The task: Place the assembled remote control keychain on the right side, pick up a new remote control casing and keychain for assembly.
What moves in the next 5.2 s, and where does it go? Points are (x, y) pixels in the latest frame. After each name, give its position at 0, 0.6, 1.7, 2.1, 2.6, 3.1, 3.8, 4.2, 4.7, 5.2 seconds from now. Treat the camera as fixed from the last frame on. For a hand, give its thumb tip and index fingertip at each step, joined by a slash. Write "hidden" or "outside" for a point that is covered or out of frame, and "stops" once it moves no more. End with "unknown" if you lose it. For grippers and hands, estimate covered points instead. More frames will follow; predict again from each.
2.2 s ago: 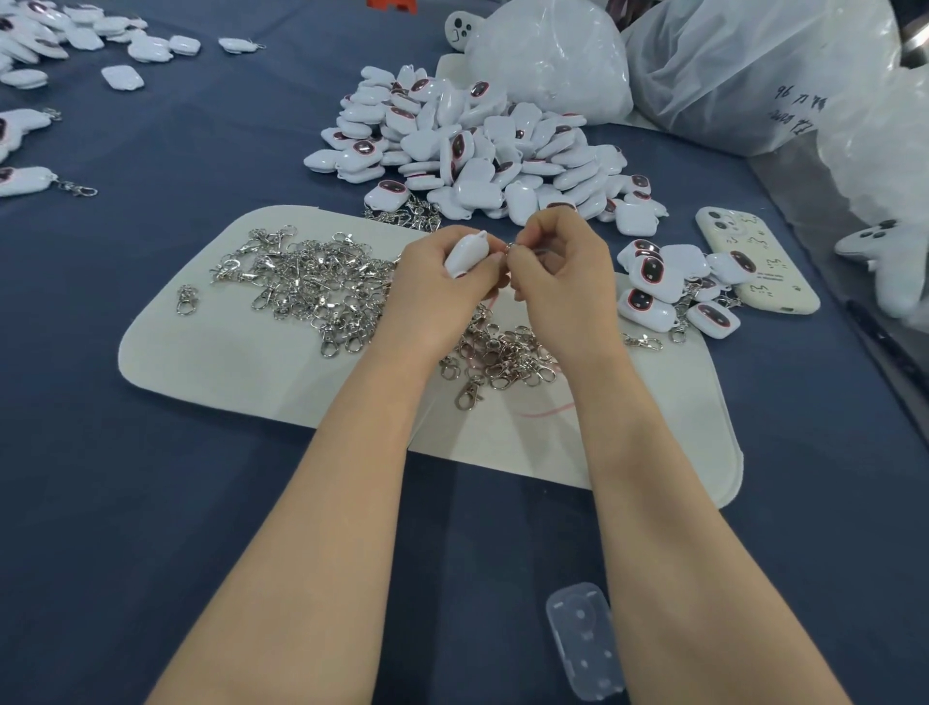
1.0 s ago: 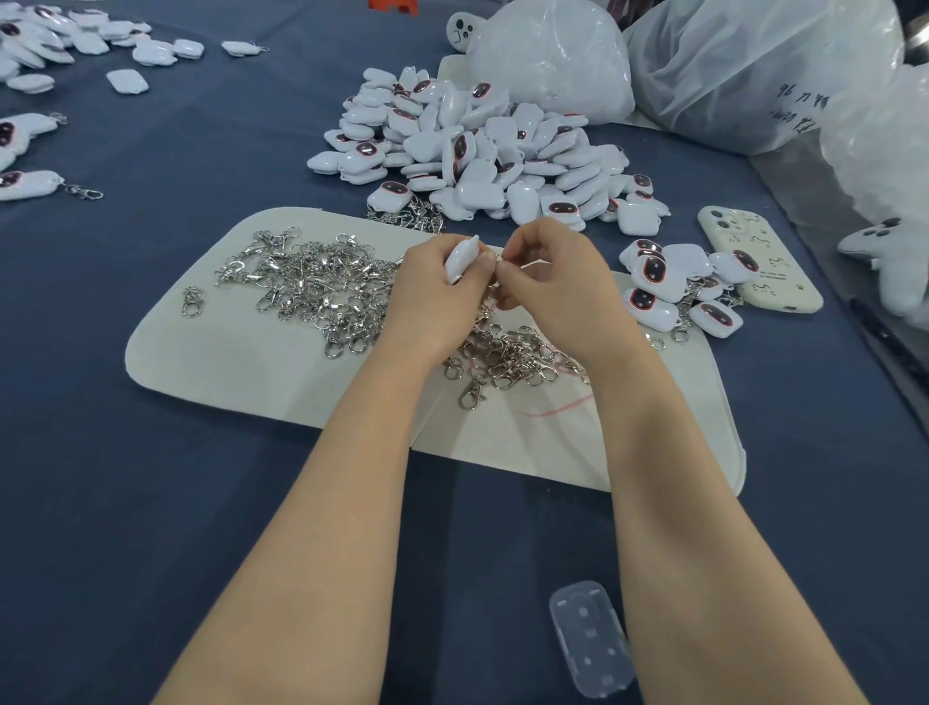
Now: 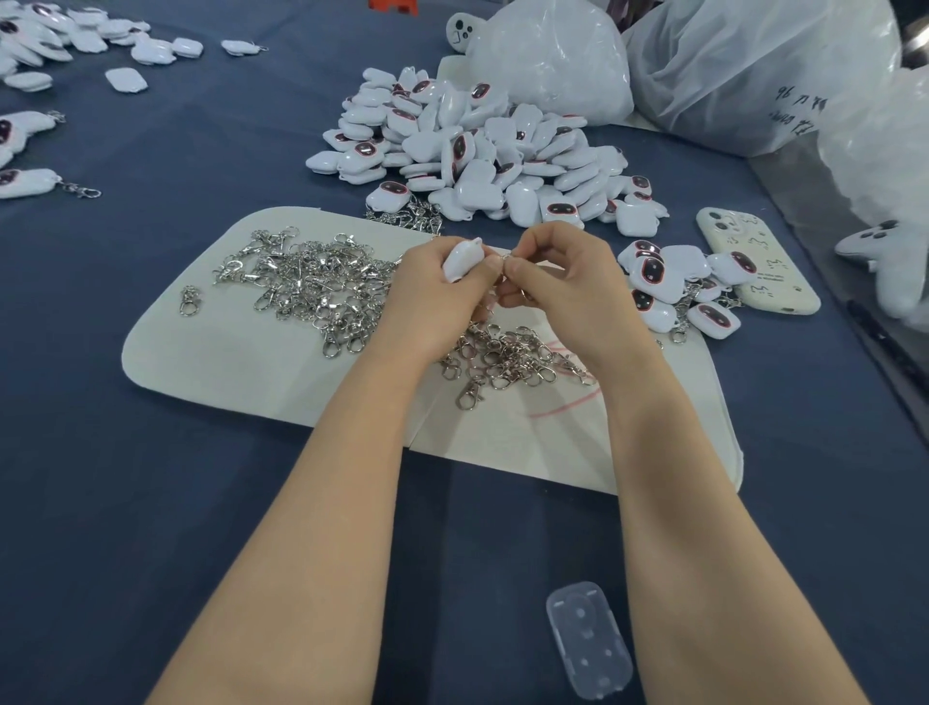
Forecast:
left hand: (497, 254)/(497, 260) (488, 256)/(484, 260) (477, 253)/(477, 253) (476, 260)/(473, 259) (477, 250)/(475, 252) (491, 259)/(495, 263) (480, 265)/(485, 265) (487, 254)/(492, 252) (486, 266)/(478, 245) (485, 271)/(477, 248)
right hand: (506, 263)/(514, 260) (516, 263)/(513, 259) (505, 256)/(507, 254) (506, 256)/(508, 256) (506, 280)/(494, 268) (508, 261)/(512, 257) (491, 273)/(500, 271) (505, 267)/(510, 266) (513, 261)/(513, 257) (509, 269)/(504, 264)

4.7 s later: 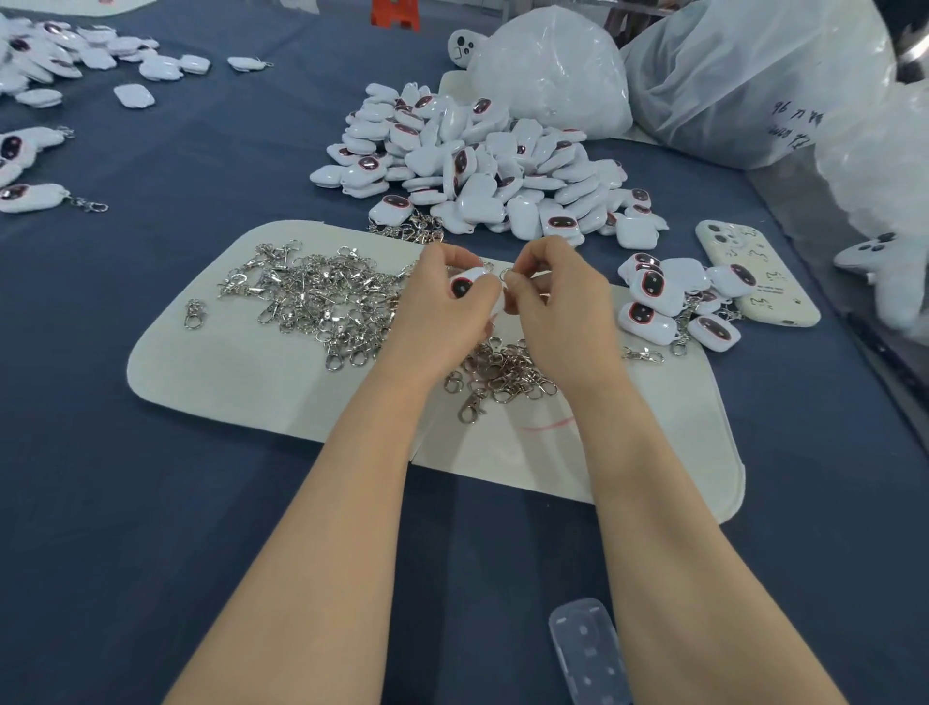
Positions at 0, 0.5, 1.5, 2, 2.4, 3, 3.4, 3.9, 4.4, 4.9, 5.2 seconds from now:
white remote control casing: (473, 285) (471, 281) (473, 279) (467, 282) (476, 272) (468, 274) (468, 264) (474, 268) (478, 261) (468, 267) (466, 270)
metal keychain clasp: (504, 281) (500, 290) (500, 290) (494, 297) (497, 289) (495, 296) (494, 253) (502, 282) (512, 250) (505, 275) (500, 278)
left hand: (488, 280)/(480, 260) (486, 284)/(479, 262) (481, 280)/(477, 254) (475, 280)/(476, 260) (470, 264)/(467, 248) (473, 270)/(476, 250) (473, 255)/(469, 245) (476, 259)/(476, 243) (479, 248)/(474, 228) (470, 262)/(473, 241) (473, 269)/(477, 243)
right hand: (514, 275)/(514, 271) (511, 282)/(506, 278) (512, 277)/(511, 277) (507, 295)/(497, 290) (498, 265)/(492, 258) (502, 281)/(492, 280) (497, 260)/(490, 251) (516, 261)/(504, 263) (507, 252)/(504, 242) (505, 267)/(500, 268) (502, 273)/(493, 280)

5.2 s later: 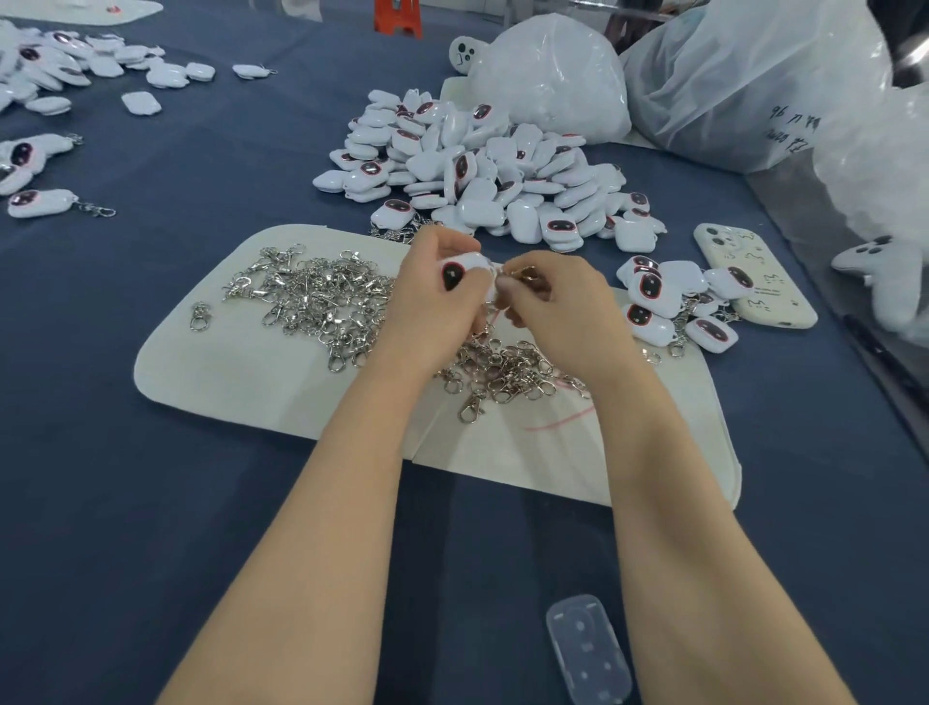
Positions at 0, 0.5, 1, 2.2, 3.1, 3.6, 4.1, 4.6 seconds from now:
white remote control casing: (466, 273) (464, 257) (478, 263) (469, 276) (676, 253) stops
metal keychain clasp: (499, 281) (486, 247) (502, 274) (502, 293) hidden hidden hidden hidden
white remote control casing: (480, 214) (480, 214) (480, 214) (480, 214) (480, 214) (477, 190) (504, 210) (429, 259)
left hand: (473, 271)/(477, 246) (462, 248)/(459, 228) (477, 253)/(475, 231) (478, 270)/(469, 244) (409, 255)/(412, 247) (408, 194)/(412, 186) (491, 216)/(491, 197) (432, 252)/(434, 257)
right hand: (502, 276)/(493, 282) (491, 249)/(478, 249) (510, 245)/(501, 251) (505, 284)/(485, 266) (519, 246)/(523, 219) (462, 238)/(469, 193) (504, 168)/(511, 196) (464, 332)/(473, 311)

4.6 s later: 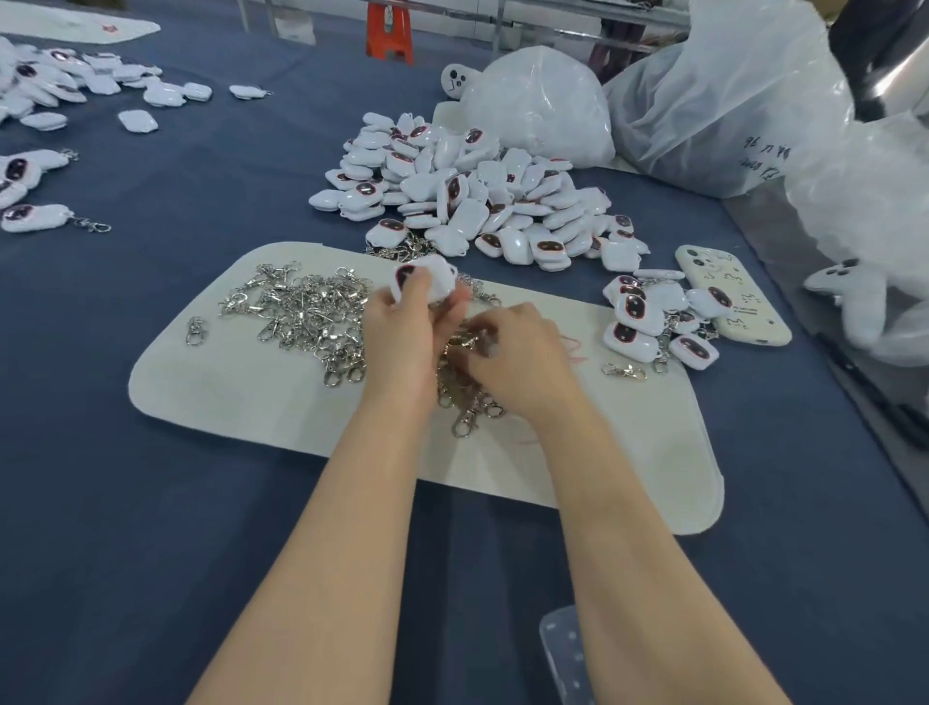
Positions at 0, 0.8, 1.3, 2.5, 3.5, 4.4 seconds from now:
white remote control casing: (424, 279) (460, 305) (461, 315) (440, 308) (443, 308) (461, 318)
metal keychain clasp: (473, 343) (501, 291) (500, 304) (483, 297) (480, 291) (488, 294)
left hand: (427, 272)/(428, 277) (486, 289)/(498, 273) (497, 293)/(500, 290) (470, 275)/(479, 280) (469, 281)/(476, 281) (477, 292)/(481, 293)
right hand: (457, 349)/(465, 329) (513, 269)/(505, 293) (505, 277)/(492, 303) (481, 292)/(489, 293) (480, 283)/(489, 279) (491, 292)/(493, 289)

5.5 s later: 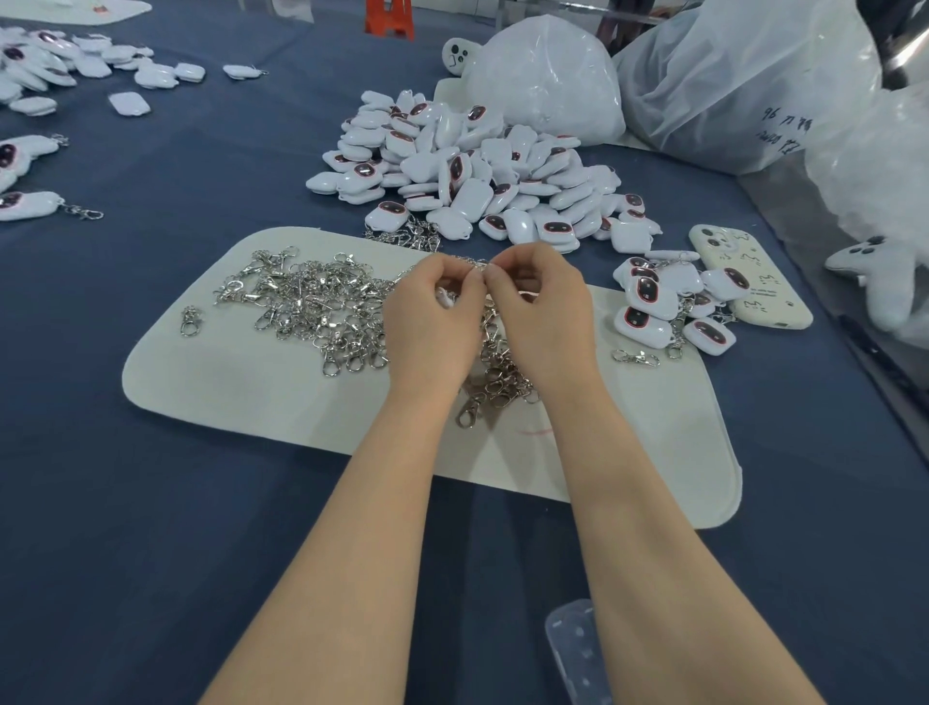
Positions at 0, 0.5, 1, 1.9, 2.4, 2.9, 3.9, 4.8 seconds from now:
white remote control casing: (444, 297) (445, 298) (453, 302) (446, 294) (461, 264) (469, 268) (467, 281) (460, 291)
metal keychain clasp: (483, 276) (481, 278) (487, 282) (490, 282) (502, 283) (501, 289) (500, 293) (490, 288)
left hand: (474, 265)/(481, 271) (471, 267)/(477, 276) (476, 278)/(479, 286) (487, 272)/(494, 277) (458, 275)/(443, 255) (486, 258)/(496, 268) (491, 279)/(481, 259) (488, 285)/(491, 280)
right hand: (490, 267)/(488, 264) (491, 268)/(486, 266) (488, 284)/(490, 274) (497, 276)/(499, 267) (520, 258)/(526, 257) (513, 262)/(515, 256) (514, 272)/(511, 265) (498, 280)/(487, 277)

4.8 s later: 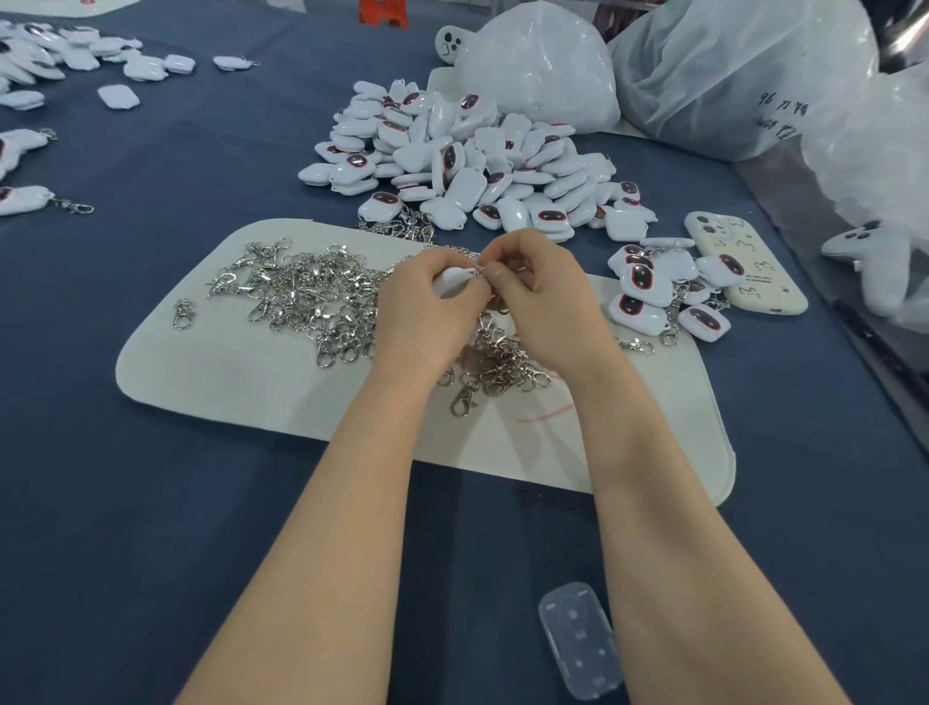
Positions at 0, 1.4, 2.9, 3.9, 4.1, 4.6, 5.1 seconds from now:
left hand: (481, 274)/(484, 269) (467, 262)/(469, 262) (483, 266)/(476, 261) (463, 259)/(466, 255) (482, 267)/(482, 262) (483, 271)/(474, 255) (482, 276)/(491, 264)
right hand: (491, 269)/(480, 265) (482, 268)/(482, 258) (496, 273)/(503, 274) (474, 262)/(475, 272) (491, 261)/(491, 267) (500, 271)/(504, 273) (500, 280)/(504, 274)

